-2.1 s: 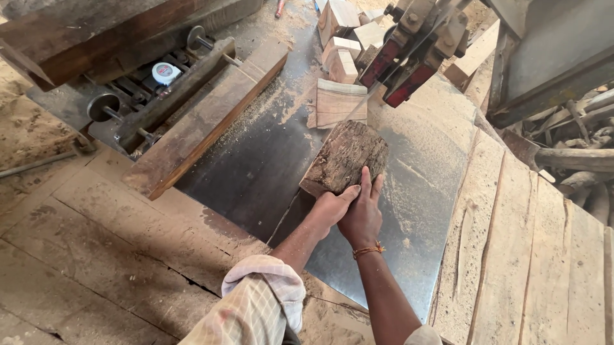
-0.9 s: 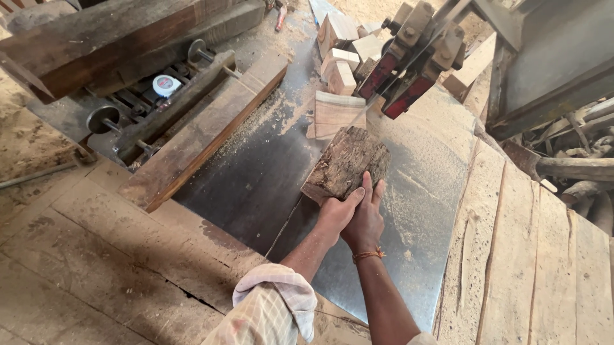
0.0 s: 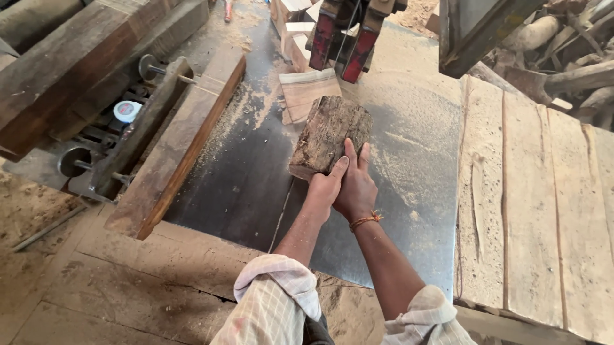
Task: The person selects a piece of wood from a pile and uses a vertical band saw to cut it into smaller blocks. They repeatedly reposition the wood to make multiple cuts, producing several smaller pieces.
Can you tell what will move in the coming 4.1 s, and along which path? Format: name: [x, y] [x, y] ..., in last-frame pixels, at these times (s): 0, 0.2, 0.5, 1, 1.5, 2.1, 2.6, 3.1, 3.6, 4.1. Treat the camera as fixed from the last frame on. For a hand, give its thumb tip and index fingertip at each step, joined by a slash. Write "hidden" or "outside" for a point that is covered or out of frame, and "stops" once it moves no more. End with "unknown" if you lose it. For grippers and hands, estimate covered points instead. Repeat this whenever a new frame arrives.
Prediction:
bark-covered log block: [332, 137] [330, 136] [332, 133] [331, 130] [332, 127] [335, 124] [335, 122] [335, 120] [335, 117] [336, 115]
left hand: [345, 160]/[343, 165] [344, 158]/[343, 163] [345, 156]/[343, 164] [348, 152]/[346, 157] [350, 149]/[348, 156] [351, 146]/[350, 152] [352, 143]/[348, 150] [351, 141]/[339, 157] [352, 139]/[345, 159] [353, 137]/[347, 157]
right hand: [332, 177]/[352, 139] [331, 175]/[351, 137] [332, 175]/[351, 135] [333, 171]/[354, 130] [333, 168]/[355, 127] [335, 166]/[357, 123] [333, 161]/[356, 121] [349, 151]/[357, 120] [348, 148]/[357, 118] [344, 147]/[358, 115]

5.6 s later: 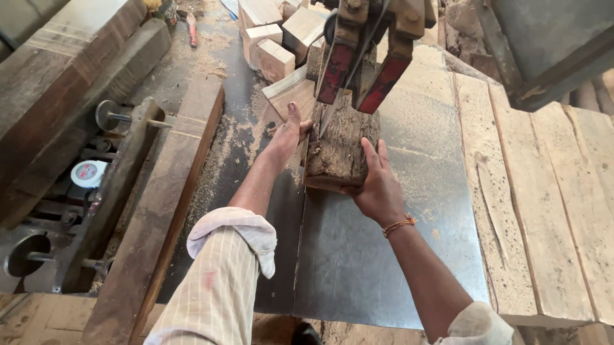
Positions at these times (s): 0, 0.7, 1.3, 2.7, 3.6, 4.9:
bark-covered log block: [342, 142] [343, 139] [342, 135] [340, 130] [340, 125] [342, 120]
left hand: [290, 104]/[310, 123] [290, 103]/[312, 119] [293, 98]/[312, 114] [298, 93]/[306, 105] [300, 87]/[309, 103] [299, 81]/[310, 98]
right hand: [339, 190]/[367, 138] [340, 187]/[367, 134] [341, 181]/[368, 128] [344, 171]/[368, 119] [343, 166]/[368, 118] [342, 161]/[369, 118]

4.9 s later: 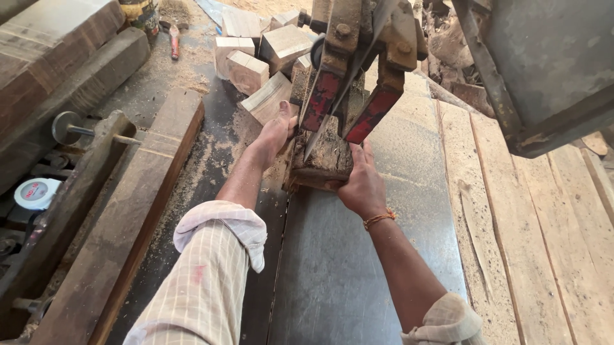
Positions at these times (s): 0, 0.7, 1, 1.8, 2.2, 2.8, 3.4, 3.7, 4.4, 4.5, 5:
bark-covered log block: [326, 144] [327, 145] [328, 145] [349, 152] [379, 268] [335, 301] [313, 281] [313, 250] [321, 220] [321, 217] [321, 211]
left hand: [283, 102]/[295, 119] [189, 162]/[211, 158] [217, 294]/[226, 279] outside/[252, 344] outside/[321, 337] [299, 334]/[270, 313] [273, 296]/[263, 278] [271, 260]/[263, 246] [281, 222]/[280, 213] [281, 220]/[280, 211] [281, 214]/[280, 207]
right hand: [325, 186]/[354, 143] [328, 179]/[353, 135] [329, 173]/[353, 129] [358, 180]/[381, 136] [431, 294]/[439, 259] outside/[379, 317] [335, 325]/[347, 280] [334, 284]/[342, 249] [317, 285]/[348, 217] [317, 280]/[349, 213] [317, 273]/[349, 208]

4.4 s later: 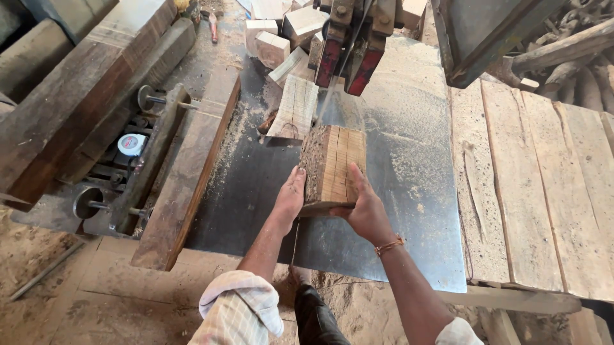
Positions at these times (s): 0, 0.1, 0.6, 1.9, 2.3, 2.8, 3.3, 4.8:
bark-covered log block: [333, 168] [333, 165] [333, 161] [334, 156] [335, 154] [331, 158] [331, 155] [332, 147]
left hand: [302, 170]/[301, 166] [302, 168]/[301, 165] [302, 164]/[301, 162] [327, 180]/[294, 173] [330, 177]/[296, 172] [344, 177]/[348, 190] [346, 177]/[349, 191] [349, 166]/[352, 179]
right hand: [330, 215]/[354, 163] [330, 211]/[355, 160] [330, 206]/[355, 156] [326, 201]/[358, 153] [332, 195]/[359, 151] [343, 190]/[351, 152] [345, 182]/[353, 147] [346, 177]/[358, 139]

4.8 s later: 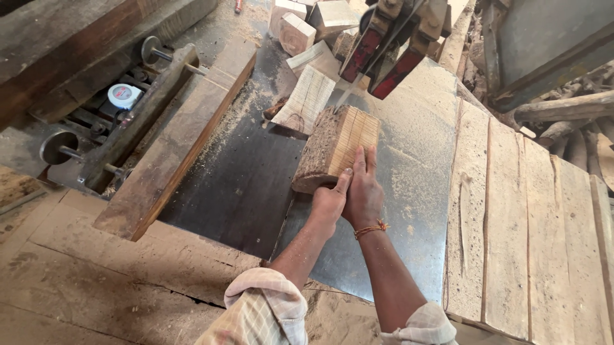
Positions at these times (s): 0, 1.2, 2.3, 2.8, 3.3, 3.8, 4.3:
bark-covered log block: [336, 149] [339, 140] [339, 134] [342, 132] stops
left hand: [349, 172]/[348, 186] [353, 163]/[351, 177] [349, 164]/[352, 176] [279, 81]/[295, 100] [309, 86]/[321, 107] stops
right hand: [343, 183]/[365, 147] [347, 172]/[367, 136] [338, 169]/[368, 134] [333, 171]/[368, 132] [336, 173]/[370, 133] [337, 168]/[369, 127] [337, 169]/[369, 127]

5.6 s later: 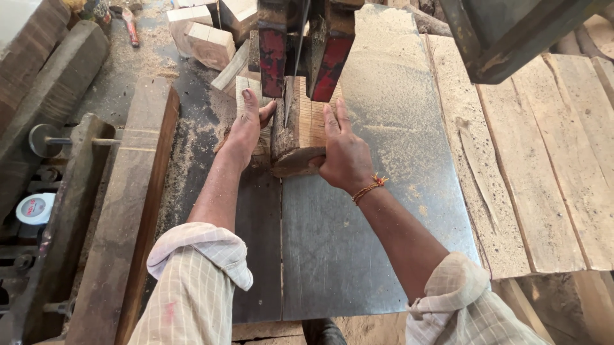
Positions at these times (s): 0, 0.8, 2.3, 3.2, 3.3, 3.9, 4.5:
bark-covered log block: [305, 127] [305, 123] [305, 116] [305, 113] [306, 112] [324, 99] [335, 100]
left hand: [246, 91]/[274, 103] [251, 86]/[273, 97] [254, 77]/[262, 90] [255, 75]/[265, 90] [255, 76]/[265, 89] [174, 139]/[195, 121] [294, 305]/[288, 297]
right hand: [315, 164]/[331, 105] [315, 156]/[332, 100] [314, 148]/[332, 103] [312, 143]/[332, 102] [312, 142]/[331, 102] [339, 102]/[353, 89] [336, 103]/[372, 65]

